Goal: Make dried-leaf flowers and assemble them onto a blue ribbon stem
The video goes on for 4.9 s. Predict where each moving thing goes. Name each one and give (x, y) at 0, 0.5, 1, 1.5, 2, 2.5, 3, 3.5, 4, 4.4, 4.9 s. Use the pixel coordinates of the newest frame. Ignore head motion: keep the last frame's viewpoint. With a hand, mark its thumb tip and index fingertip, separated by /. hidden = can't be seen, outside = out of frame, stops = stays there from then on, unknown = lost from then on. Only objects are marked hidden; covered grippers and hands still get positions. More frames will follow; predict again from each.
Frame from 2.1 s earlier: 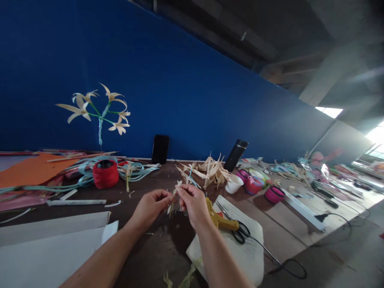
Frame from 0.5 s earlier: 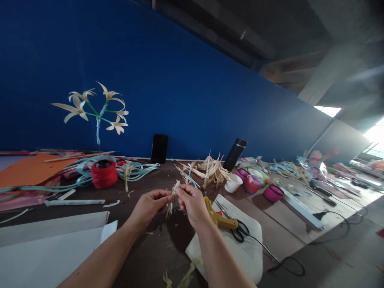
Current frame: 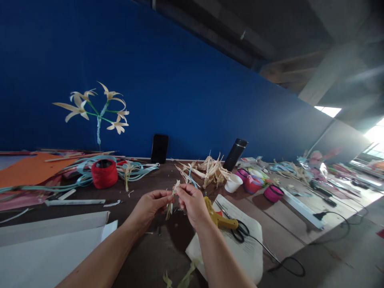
yellow hot glue gun: (216, 218) (216, 218) (216, 218) (216, 218) (216, 218) (213, 217) (217, 209) (200, 220) stops
right hand: (176, 188)/(176, 191) (176, 188)/(175, 191) (177, 189)/(175, 193) (182, 184)/(179, 185) (222, 181)/(218, 180) (234, 230)/(222, 218) (231, 222)/(222, 206) (200, 234)/(199, 224) stops

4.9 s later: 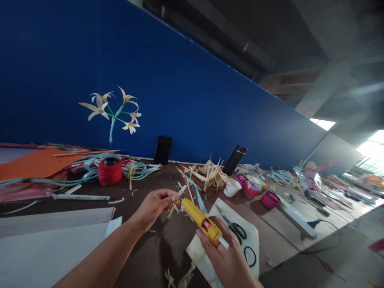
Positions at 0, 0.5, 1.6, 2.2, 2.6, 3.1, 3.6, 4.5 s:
yellow hot glue gun: (202, 221) (202, 220) hidden (220, 206) (222, 222) (227, 223) stops

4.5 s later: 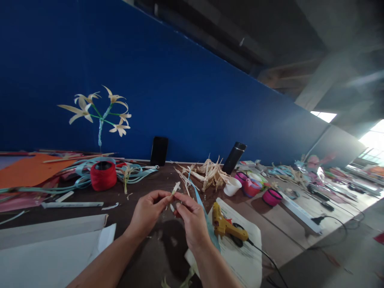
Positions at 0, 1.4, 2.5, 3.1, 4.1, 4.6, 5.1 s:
right hand: (177, 204)/(175, 193) (194, 193)/(191, 192) (177, 205)/(175, 203) (181, 190)/(180, 190) (181, 194)/(182, 188) (179, 196)/(180, 188) (179, 193)/(179, 194)

